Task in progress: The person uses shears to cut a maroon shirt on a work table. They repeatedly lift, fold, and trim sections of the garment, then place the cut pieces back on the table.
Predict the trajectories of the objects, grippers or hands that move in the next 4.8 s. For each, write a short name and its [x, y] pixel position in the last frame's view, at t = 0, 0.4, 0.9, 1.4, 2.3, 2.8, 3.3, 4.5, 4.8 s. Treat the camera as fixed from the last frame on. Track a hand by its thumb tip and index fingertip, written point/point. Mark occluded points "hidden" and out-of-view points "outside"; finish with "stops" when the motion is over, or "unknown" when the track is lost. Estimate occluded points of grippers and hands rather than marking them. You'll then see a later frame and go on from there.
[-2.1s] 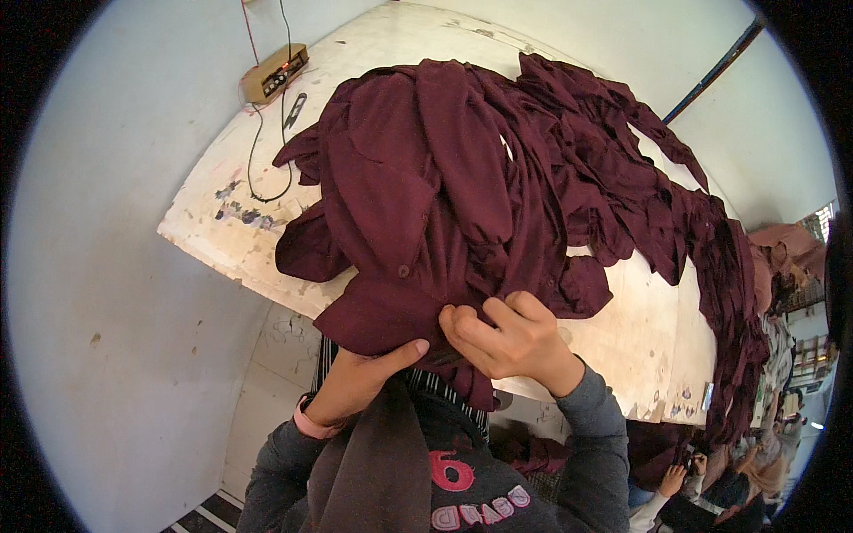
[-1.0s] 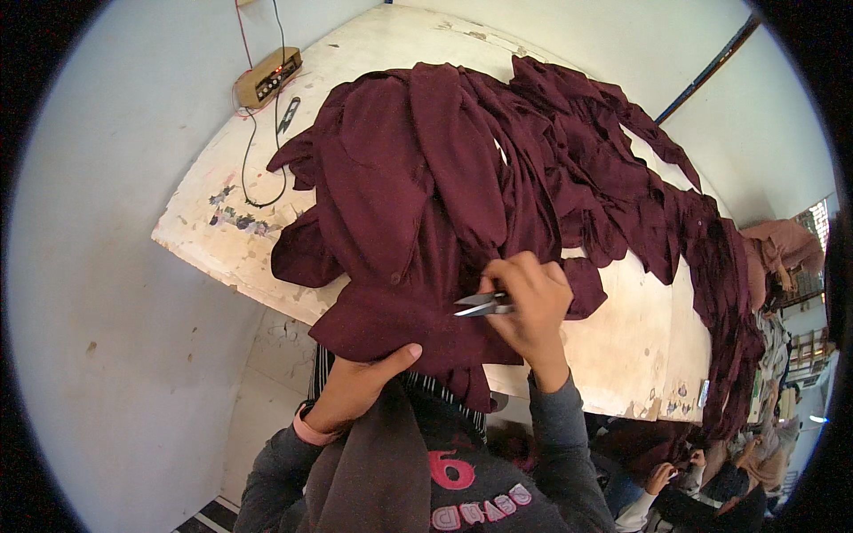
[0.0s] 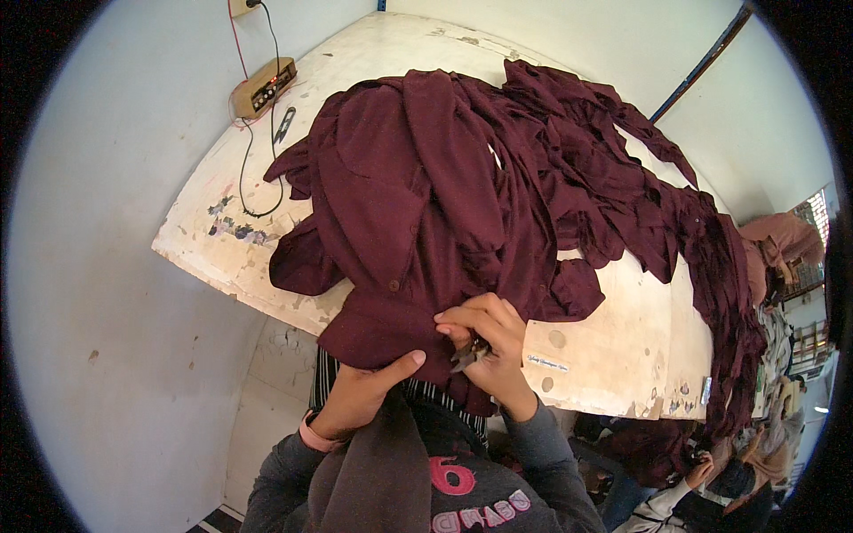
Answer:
maroon shirt: [424, 236] [423, 238] [425, 253] [419, 270] [414, 263] [419, 252] stops
thread snips: [471, 353] [487, 338] [473, 370] [479, 369] [469, 360] [447, 379] [463, 361] [452, 376] [501, 333]
left hand: [417, 357]/[412, 320] [419, 359]/[412, 318] [422, 381]/[418, 336] [404, 388]/[396, 343] [409, 393]/[403, 353] [412, 397]/[408, 358] [407, 398]/[396, 353] [411, 400]/[413, 366] [407, 398]/[411, 362]
right hand: [444, 327]/[446, 320] [458, 312]/[462, 312] [443, 334]/[450, 334] [448, 370]/[464, 349] [454, 350]/[451, 339] [441, 368]/[432, 348] [449, 363]/[464, 350] [439, 372]/[429, 346] [480, 330]/[478, 311]

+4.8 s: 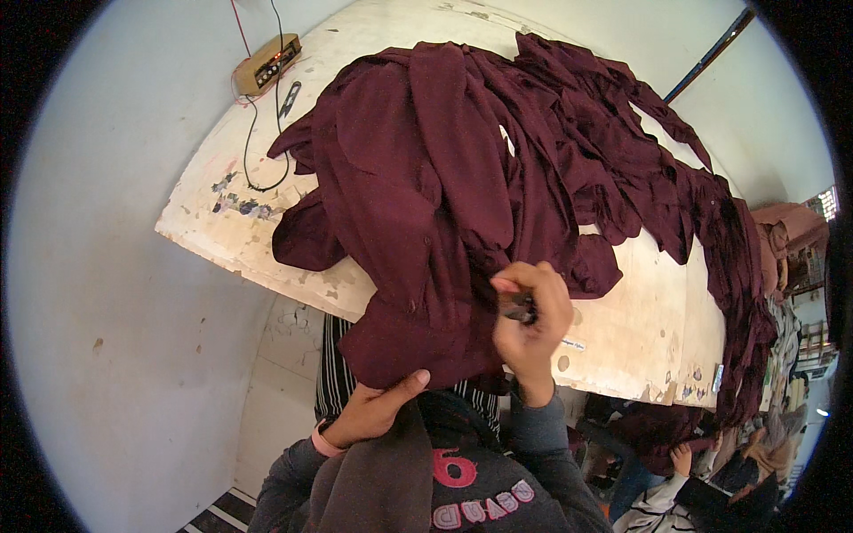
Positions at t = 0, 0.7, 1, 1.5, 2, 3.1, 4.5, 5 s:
thread snips: [517, 306] [471, 336] [473, 336] [450, 331] [468, 329] [490, 344] [489, 343] [503, 340]
left hand: [417, 376]/[422, 339] [420, 374]/[428, 339] [420, 373]/[430, 341] [420, 375]/[426, 343] [401, 363]/[403, 329] [425, 350]/[408, 308] [419, 359]/[401, 310] [413, 354]/[397, 308]
right hand: [494, 303]/[493, 282] [446, 339]/[469, 331] [446, 338]/[470, 330] [430, 340]/[455, 324] [440, 336]/[452, 307] [454, 334]/[459, 322] [455, 337]/[462, 314] [466, 341]/[477, 335]

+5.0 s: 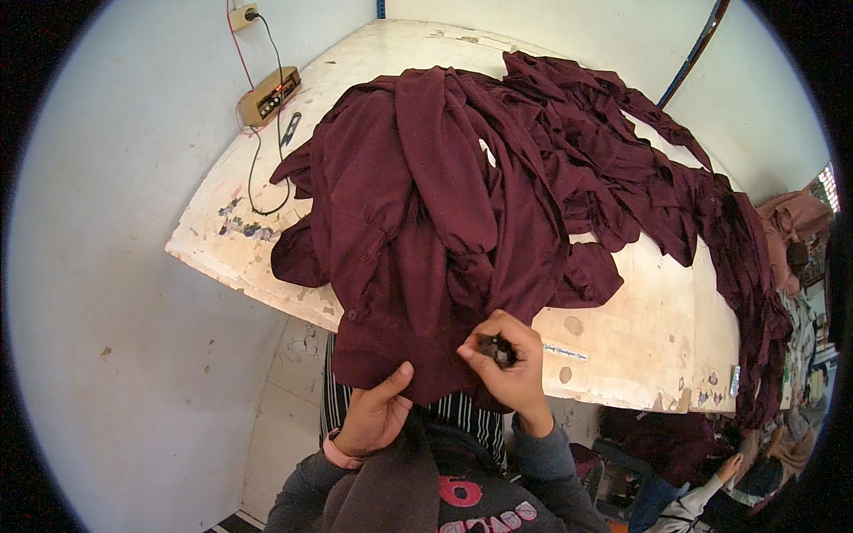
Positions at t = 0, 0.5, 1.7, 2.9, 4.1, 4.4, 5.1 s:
thread snips: [496, 349] [472, 401] [449, 351] [501, 366] [425, 340] [405, 340] [459, 346]
left hand: [406, 366]/[392, 322] [397, 365]/[391, 328] [400, 369]/[391, 330] [416, 378]/[409, 340] [407, 375]/[401, 344] [411, 380]/[409, 350] [419, 380]/[417, 353]
right hand: [458, 351]/[468, 345] [447, 409]/[448, 398] [452, 359]/[453, 340] [455, 346]/[462, 335] [416, 347]/[424, 329] [399, 348]/[405, 333] [430, 351]/[420, 326]

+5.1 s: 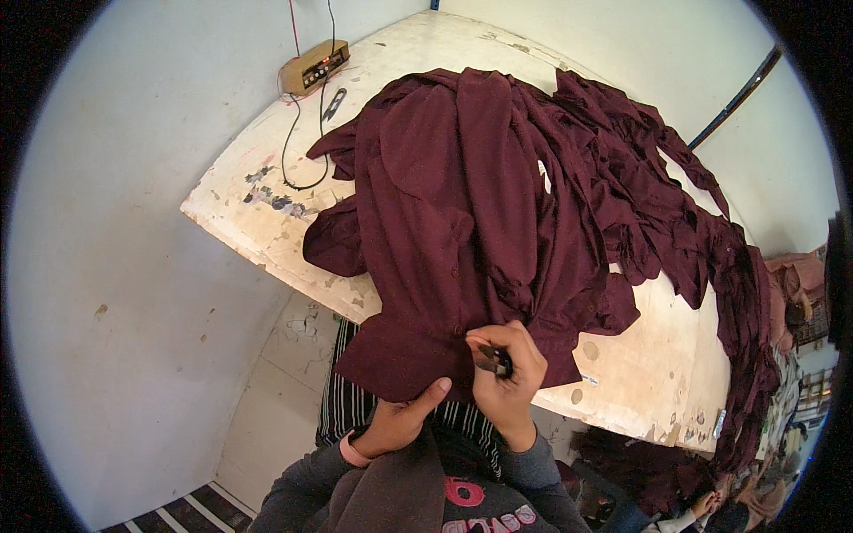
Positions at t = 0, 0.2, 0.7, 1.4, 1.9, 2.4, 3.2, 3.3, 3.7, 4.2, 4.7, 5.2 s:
thread snips: [496, 360] [437, 396] [496, 328] [481, 291] [491, 330] [409, 358] [389, 371] [418, 392] [418, 357] [418, 375] [424, 358] [463, 370]
left hand: [443, 386]/[444, 358] [441, 399]/[445, 372] [405, 367]/[413, 333] [402, 375]/[412, 330] [358, 340]/[362, 307] [386, 372]/[390, 343] [394, 382]/[392, 359] [399, 381]/[400, 358] [399, 377]/[405, 350] [373, 380]/[395, 346] [342, 354]/[388, 323] [341, 354]/[388, 319]
right hand: [465, 360]/[463, 335] [442, 384]/[433, 359] [476, 322]/[489, 309] [462, 286]/[466, 282] [466, 329]/[475, 302] [395, 366]/[408, 344] [399, 371]/[387, 354] [397, 393]/[392, 379] [406, 367]/[419, 346] [415, 367]/[413, 348] [410, 366]/[427, 349] [418, 370]/[429, 339]

